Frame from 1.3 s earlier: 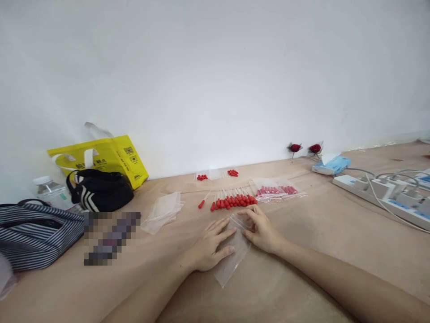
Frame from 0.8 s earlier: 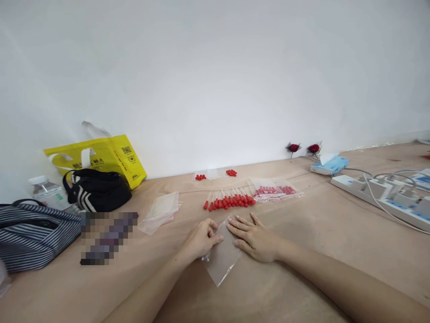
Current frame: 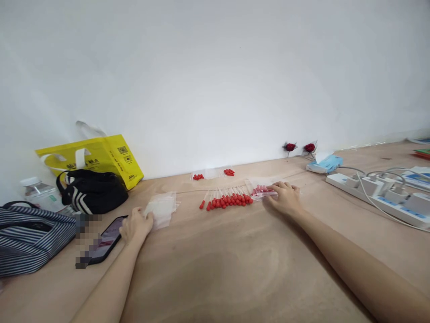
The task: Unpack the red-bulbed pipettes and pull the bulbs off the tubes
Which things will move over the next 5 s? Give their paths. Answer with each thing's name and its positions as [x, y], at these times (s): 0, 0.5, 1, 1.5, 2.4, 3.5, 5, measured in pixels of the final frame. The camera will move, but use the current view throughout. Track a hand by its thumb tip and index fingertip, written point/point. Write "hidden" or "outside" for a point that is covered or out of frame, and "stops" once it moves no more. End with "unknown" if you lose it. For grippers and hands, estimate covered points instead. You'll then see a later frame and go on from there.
clear zip pipette bag: [262, 188] [263, 186] [264, 186] [223, 236] [242, 239] [248, 229] [240, 243]
left hand: [151, 211]/[142, 209] [197, 211]/[196, 203] [208, 212]/[210, 205] [206, 215]/[205, 206] [225, 236]/[226, 237] [231, 229]/[228, 243] [227, 239]/[231, 243]
right hand: [267, 195]/[266, 191] [275, 187]/[273, 188] [272, 189]/[270, 190] [246, 233]/[241, 236] [237, 250]/[245, 262] [232, 231]/[236, 243] [239, 240]/[230, 223]

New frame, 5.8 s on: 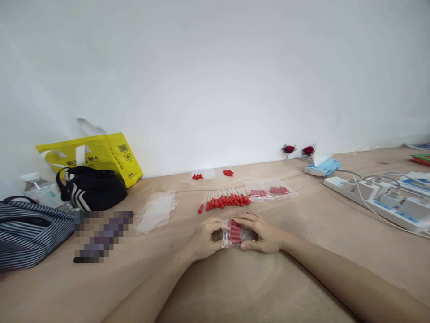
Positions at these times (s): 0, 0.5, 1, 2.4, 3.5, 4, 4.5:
bunch of red-bulbed pipettes: hidden [228, 236] [214, 229] [197, 207] [200, 206] stops
left hand: [229, 242]/[232, 233] [229, 245]/[229, 241] [211, 231]/[213, 229] [203, 197]/[199, 209] [194, 202]/[197, 208] [215, 232]/[212, 241] [227, 240]/[230, 231]
right hand: [243, 251]/[233, 220] [241, 245]/[231, 223] [242, 241]/[231, 224] [242, 244]/[231, 224] [242, 243]/[231, 224] [241, 244]/[231, 224] [243, 248]/[231, 232]

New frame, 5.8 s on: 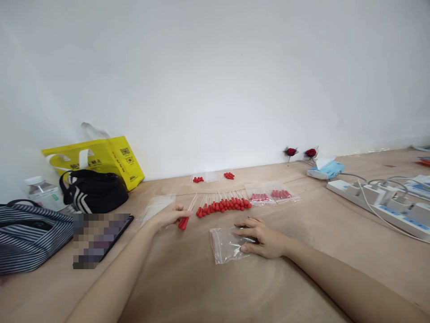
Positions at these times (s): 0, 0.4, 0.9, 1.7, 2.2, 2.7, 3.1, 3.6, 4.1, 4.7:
clear zip pipette bag: [231, 244] [230, 244] [231, 243] [165, 204] [159, 210] [156, 215] stops
clear zip pipette bag: [260, 195] [260, 195] [260, 195] [260, 195] [260, 195] [258, 193] [266, 194] [238, 235] [241, 251] [238, 250]
bunch of red-bulbed pipettes: [185, 219] [199, 210] [199, 208] [198, 212] stops
left hand: [196, 214]/[185, 221] [212, 196]/[209, 198] [208, 206]/[206, 211] [156, 206]/[153, 207] [172, 212]/[171, 209] [197, 225]/[199, 221] [207, 227]/[209, 228] [237, 245]/[235, 243] [227, 240]/[223, 232] [229, 242]/[222, 236]
right hand: [243, 253]/[232, 234] [243, 253]/[232, 234] [243, 253]/[233, 234] [245, 234]/[239, 227] [264, 202]/[262, 196] [263, 196]/[263, 201] [271, 196]/[271, 198] [237, 251]/[239, 258] [230, 242]/[230, 230] [224, 235]/[216, 236]

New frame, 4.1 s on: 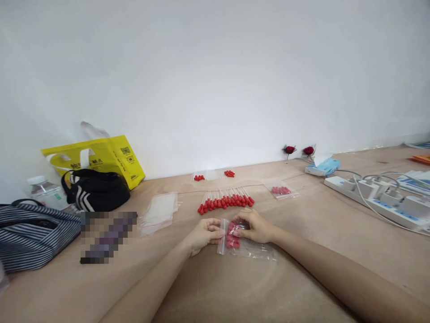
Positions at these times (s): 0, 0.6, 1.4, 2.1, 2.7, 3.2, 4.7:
clear zip pipette bag: [245, 242] [243, 242] [242, 244] [246, 252] [243, 245] [238, 234] [244, 230]
left hand: [230, 234]/[226, 227] [232, 236]/[225, 230] [229, 239]/[224, 231] [230, 234]/[224, 240] [227, 226]/[220, 228] [221, 233]/[222, 231] [229, 241]/[232, 233]
right hand: [233, 236]/[232, 225] [227, 229]/[219, 230] [227, 228]/[224, 236] [226, 231]/[223, 234] [232, 230]/[223, 211] [251, 253]/[240, 228] [250, 238]/[241, 225]

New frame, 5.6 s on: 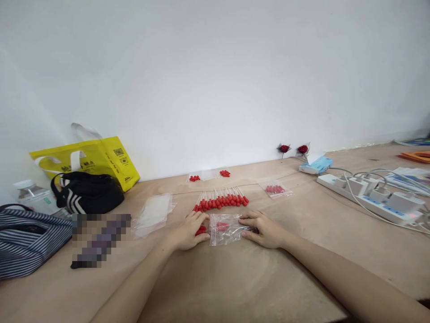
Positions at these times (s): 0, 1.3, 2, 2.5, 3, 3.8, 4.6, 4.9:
clear zip pipette bag: [230, 230] [229, 229] [229, 229] [230, 230] [229, 232] [228, 232] [228, 232] [224, 243]
bunch of red-bulbed pipettes: [203, 230] [187, 210] [191, 211] [192, 211] [192, 211] [192, 211] hidden hidden
bunch of red-bulbed pipettes: [224, 226] [224, 226] [224, 226] [224, 226] [208, 233] [179, 226] [190, 212] [191, 212]
left hand: [207, 235]/[207, 224] [196, 201]/[188, 210] [188, 202]/[186, 211] [220, 234]/[225, 228] [210, 238]/[209, 237] [193, 216]/[183, 223] [193, 197]/[191, 202] [214, 221]/[208, 218]
right hand: [243, 236]/[237, 223] [243, 236]/[237, 223] [243, 237]/[237, 225] [244, 236]/[237, 225] [243, 238]/[236, 226] [244, 238]/[236, 226] [244, 238]/[236, 225] [242, 248]/[230, 231]

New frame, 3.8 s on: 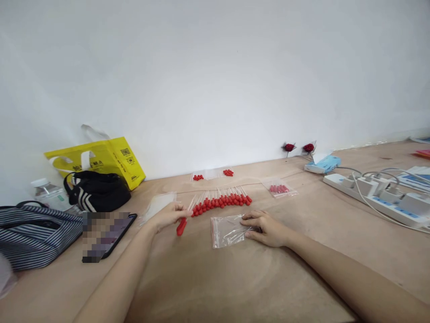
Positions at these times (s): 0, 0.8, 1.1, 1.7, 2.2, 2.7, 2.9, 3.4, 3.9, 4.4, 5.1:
clear zip pipette bag: [230, 231] [231, 231] [226, 242] [158, 199] [161, 207] [157, 212] stops
clear zip pipette bag: [278, 188] [278, 188] [278, 188] [278, 188] [274, 186] [263, 198] [226, 233] [218, 245] [218, 250] stops
bunch of red-bulbed pipettes: [183, 224] [194, 210] stops
left hand: [196, 215]/[186, 221] [197, 196]/[194, 201] [217, 220]/[211, 217] [152, 202]/[150, 195] [156, 202]/[152, 201] [207, 234]/[209, 234] [200, 223]/[208, 219] [206, 235]/[209, 226] [231, 228]/[241, 227] [232, 229]/[235, 237] [227, 227]/[231, 231]
right hand: [247, 237]/[239, 225] [247, 237]/[239, 225] [244, 248]/[233, 230] [250, 213]/[245, 209] [273, 193]/[276, 191] [276, 179]/[274, 188] [235, 207]/[239, 219] [238, 235]/[234, 226] [230, 238]/[234, 221] [232, 238]/[237, 221] [238, 232]/[230, 236]

